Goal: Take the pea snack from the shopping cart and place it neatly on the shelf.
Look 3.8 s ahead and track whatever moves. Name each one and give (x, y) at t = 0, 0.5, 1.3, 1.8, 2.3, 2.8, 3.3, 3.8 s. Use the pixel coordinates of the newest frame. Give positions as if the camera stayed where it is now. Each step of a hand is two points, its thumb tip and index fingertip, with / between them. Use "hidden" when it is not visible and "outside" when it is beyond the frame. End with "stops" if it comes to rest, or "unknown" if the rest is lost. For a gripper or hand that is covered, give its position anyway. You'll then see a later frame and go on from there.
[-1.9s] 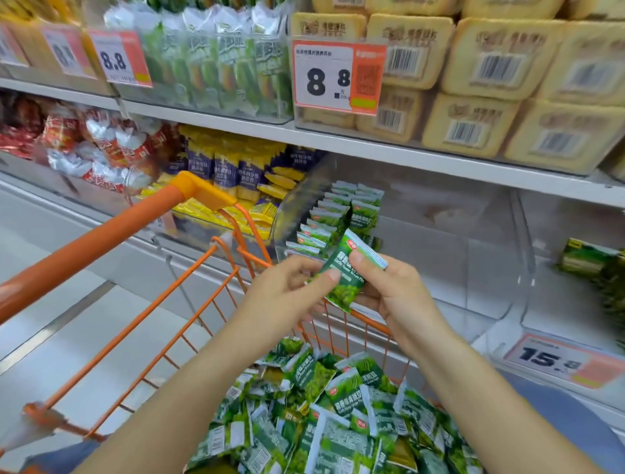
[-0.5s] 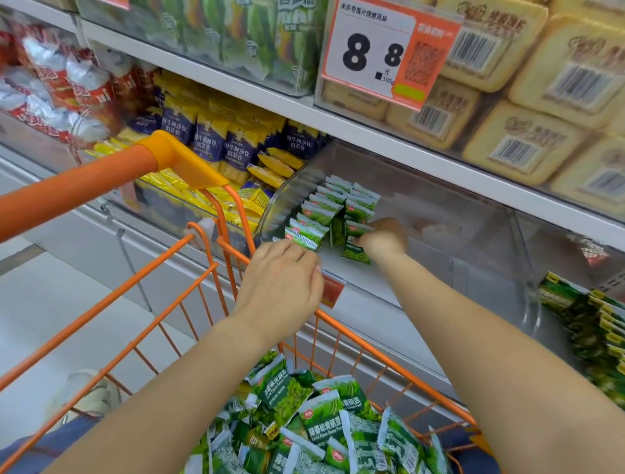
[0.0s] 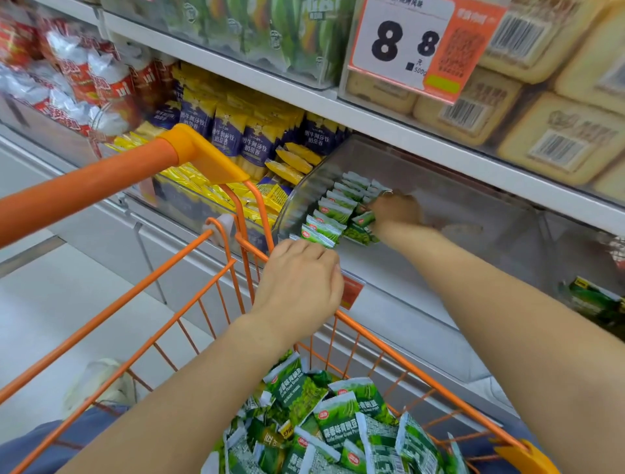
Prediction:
green pea snack packet: (362, 228) (365, 244) (359, 229) (361, 228) (376, 239) stops
green pea snack packet: hidden hidden hidden hidden hidden (306, 409) (350, 404) (342, 338)
left hand: (333, 263)/(326, 273) (335, 263)/(328, 273) (334, 264)/(328, 272) (334, 265)/(326, 274) (360, 299)/(357, 278) (297, 432)/(291, 392) (379, 435)/(375, 345) (343, 326)/(354, 322)
right hand: (383, 218)/(373, 205) (362, 235)/(378, 231) (346, 245)/(372, 236) (360, 247)/(369, 245) (377, 256)/(369, 256) outside/(307, 423) (352, 371)/(353, 390) (364, 364)/(351, 351)

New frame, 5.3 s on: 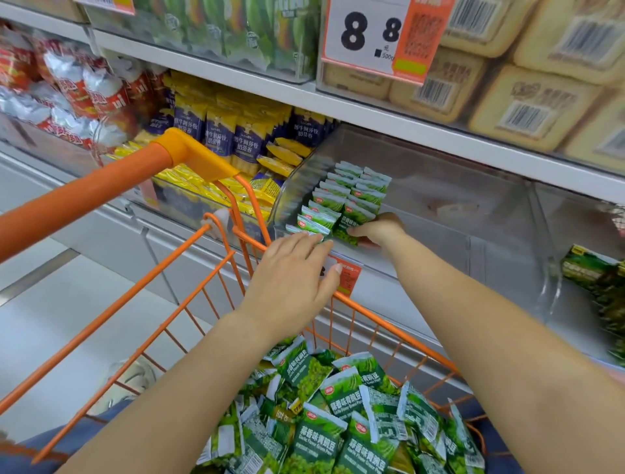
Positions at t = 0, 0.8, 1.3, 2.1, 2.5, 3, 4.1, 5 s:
green pea snack packet: (353, 223) (375, 233) (375, 233) hidden hidden hidden hidden hidden
green pea snack packet: (363, 370) (366, 384) (376, 321) (359, 238) (351, 235) (365, 238) hidden hidden
green pea snack packet: (344, 395) (344, 395) (344, 395) (344, 395) (344, 395) (340, 402) (379, 232) (349, 233)
left hand: (339, 262)/(333, 236) (355, 369)/(344, 373) (342, 284)/(336, 297) (327, 282)/(323, 268) (327, 277)/(323, 267) (338, 391)/(332, 393) (320, 274)/(316, 261) (315, 273)/(311, 280)
right hand: (343, 229)/(363, 228) (362, 303)/(356, 305) (393, 285)/(374, 312) (353, 249)/(368, 243) (350, 232)/(372, 232) (366, 271)/(359, 270) (381, 245)/(389, 237) (344, 246)/(360, 243)

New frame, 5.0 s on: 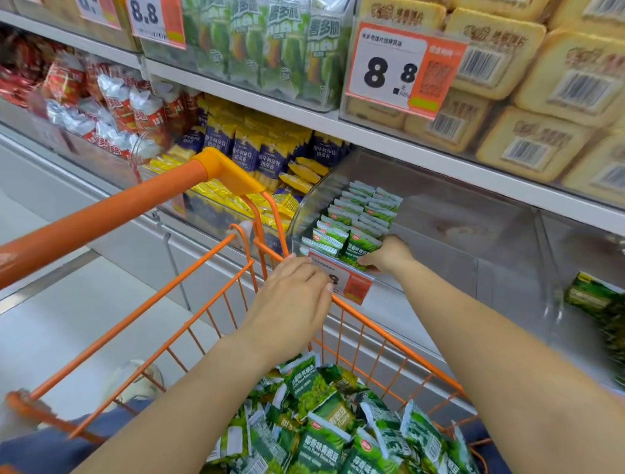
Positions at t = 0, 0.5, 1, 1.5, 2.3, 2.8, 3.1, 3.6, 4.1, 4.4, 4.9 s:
green pea snack packet: hidden hidden (395, 400) (381, 328) (356, 254) (363, 254) (363, 254) (363, 254) (363, 254) hidden hidden
green pea snack packet: hidden hidden hidden hidden hidden hidden hidden (268, 389) (356, 293) (381, 285) (373, 250)
left hand: (329, 282)/(324, 290) (372, 324)/(369, 327) (402, 368)/(395, 378) (370, 281)/(385, 293) (338, 283)/(331, 274) (330, 251)/(321, 285) (272, 372)/(253, 370) (271, 375)/(270, 369) (342, 296)/(338, 272) (356, 294)/(358, 273) (346, 294)/(335, 258)
right hand: (355, 261)/(370, 259) (403, 279)/(402, 286) (415, 306)/(381, 326) (381, 339)/(385, 322) (355, 265)/(369, 260) (388, 255)/(389, 248) (348, 320)/(345, 308) (351, 321)/(349, 316) (359, 307)/(353, 300) (379, 285)/(380, 283) (374, 253)/(382, 247)

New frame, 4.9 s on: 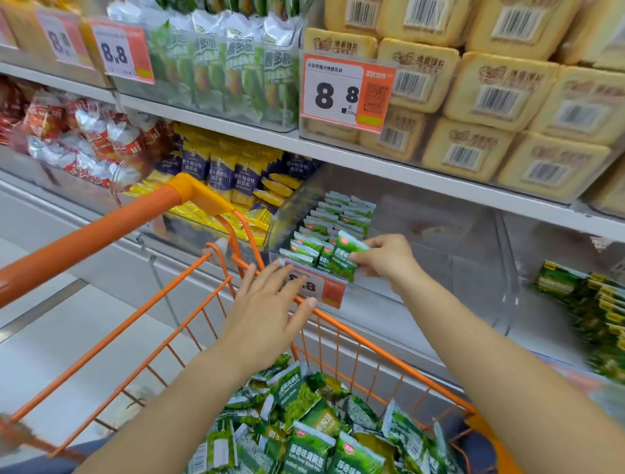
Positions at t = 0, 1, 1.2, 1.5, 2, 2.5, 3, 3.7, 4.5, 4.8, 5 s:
green pea snack packet: (346, 255) (337, 264) (337, 264) (337, 264) (337, 264) hidden hidden hidden hidden hidden hidden
green pea snack packet: (355, 457) outside (358, 467) (360, 357) (371, 241) (330, 262) (327, 260) (343, 269) (343, 269) hidden hidden
green pea snack packet: (405, 433) (405, 433) (405, 433) (405, 433) (405, 433) (405, 433) (405, 433) (405, 433) (369, 360) (369, 279) (351, 252)
left hand: (314, 298)/(309, 266) (368, 449)/(364, 425) (362, 446)/(346, 441) (348, 336)/(340, 339) (316, 304)/(310, 273) (314, 303)/(310, 279) (312, 303)/(308, 284) (374, 410)/(389, 396) (377, 318)/(369, 323) (315, 274)/(311, 277) (305, 285)/(302, 293)
right hand: (348, 258)/(355, 252) (371, 316)/(365, 318) (358, 327)/(358, 334) (376, 332)/(367, 338) (370, 241)/(380, 243) (334, 273)/(346, 279) (339, 274)/(347, 273) (365, 351)/(361, 337) (358, 369)/(364, 348) (355, 287)/(359, 269) (348, 252)/(356, 246)

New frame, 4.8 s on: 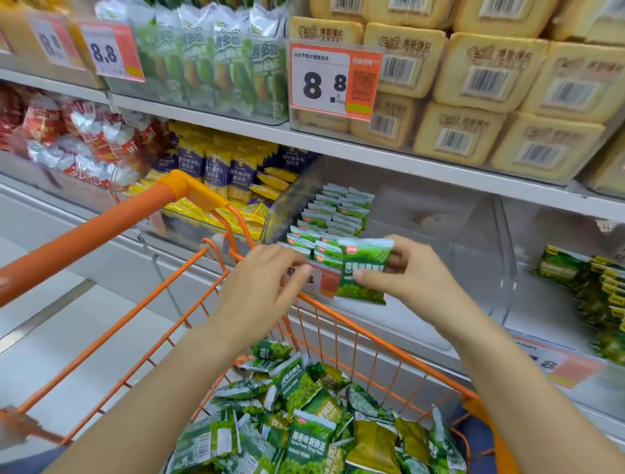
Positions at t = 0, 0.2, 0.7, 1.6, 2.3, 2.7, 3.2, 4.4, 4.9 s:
green pea snack packet: (363, 269) (347, 243) (327, 255) (327, 254) (325, 253) (325, 253) (325, 253) hidden hidden
green pea snack packet: (309, 443) (309, 443) (309, 443) (309, 443) (309, 443) (309, 443) (309, 443) (390, 243) (386, 217)
left hand: (309, 265)/(306, 269) (301, 277)/(299, 285) (300, 278)/(296, 285) (299, 276)/(294, 287) (298, 274)/(294, 288) (299, 274)/(294, 291) (308, 269)/(308, 275) (332, 242)/(331, 238) (325, 245)/(325, 250)
right hand: (349, 277)/(353, 259) (343, 243)/(352, 236) (352, 280)/(357, 278) (331, 246)/(333, 286) (360, 224)/(358, 262) (369, 215)/(352, 234) (361, 216)/(353, 218) (376, 234)/(376, 240) (382, 214)/(393, 217)

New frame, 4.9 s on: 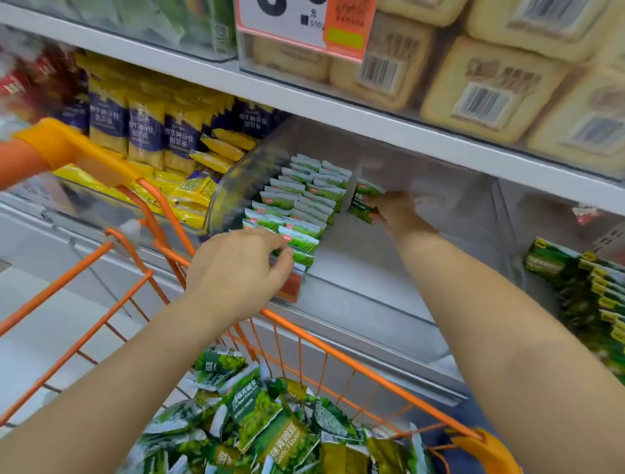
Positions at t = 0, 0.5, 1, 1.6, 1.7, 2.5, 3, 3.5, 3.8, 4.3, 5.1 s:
green pea snack packet: hidden hidden hidden (251, 434) (270, 381) (322, 297) (364, 330) (402, 225) (364, 207) (360, 198) (364, 218)
left hand: (290, 239)/(292, 243) (289, 239)/(291, 236) (230, 413)/(229, 401) (258, 452)/(243, 400) (285, 398)/(253, 356) (281, 257)/(280, 273) (345, 273)/(360, 288) (297, 257)/(284, 260) (285, 263)/(278, 273) (280, 259)/(277, 271) (282, 366)/(267, 376)
right hand: (361, 195)/(374, 199) (371, 185)/(376, 189) (267, 366)/(272, 311) (290, 340)/(288, 312) (314, 339)/(290, 332) (358, 313)/(364, 246) (318, 319)/(332, 280) (394, 211)/(397, 217) (353, 204)/(363, 205) (361, 204)/(373, 200) (333, 286)/(328, 299)

